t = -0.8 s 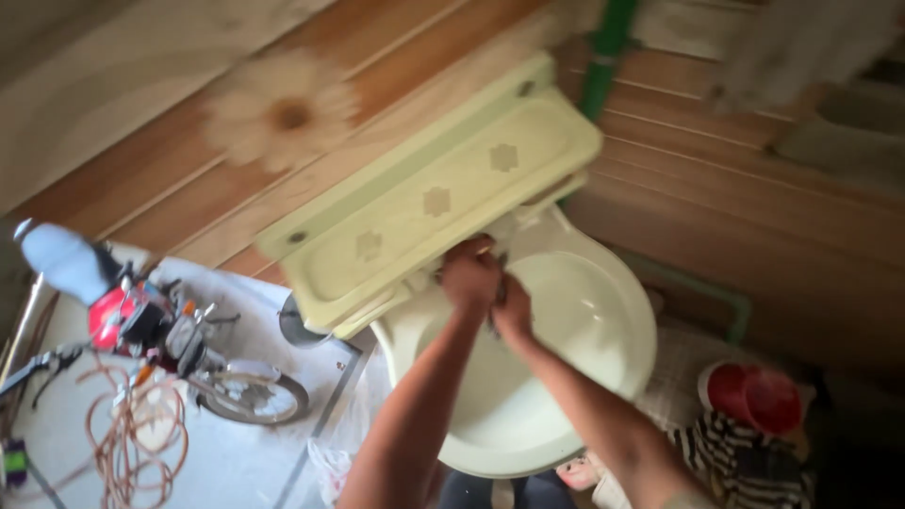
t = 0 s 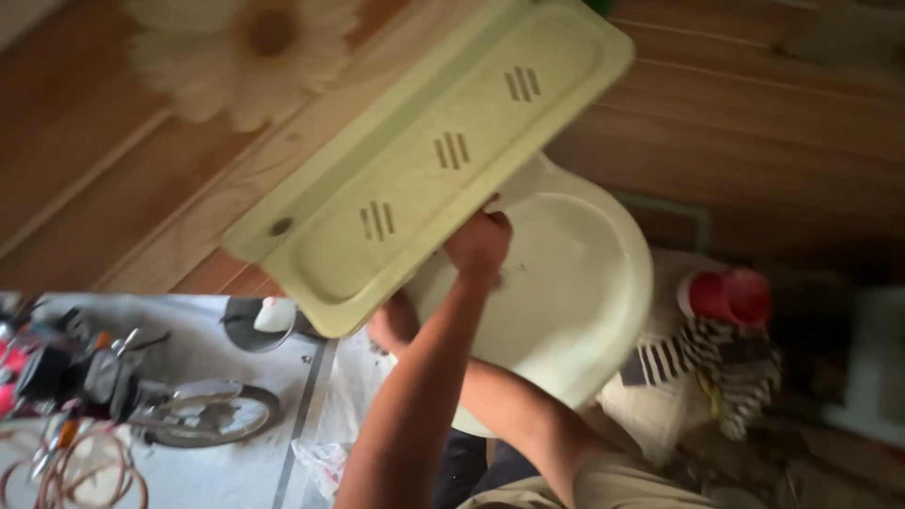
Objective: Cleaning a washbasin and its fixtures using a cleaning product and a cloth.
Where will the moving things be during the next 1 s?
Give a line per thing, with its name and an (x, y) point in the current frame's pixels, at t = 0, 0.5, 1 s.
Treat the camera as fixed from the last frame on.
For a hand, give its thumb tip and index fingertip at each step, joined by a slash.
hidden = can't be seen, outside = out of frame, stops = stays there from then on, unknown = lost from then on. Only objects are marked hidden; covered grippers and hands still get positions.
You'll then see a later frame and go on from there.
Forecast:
right hand: (376, 313)/(368, 297) (444, 380)/(440, 365) (517, 387)/(508, 372)

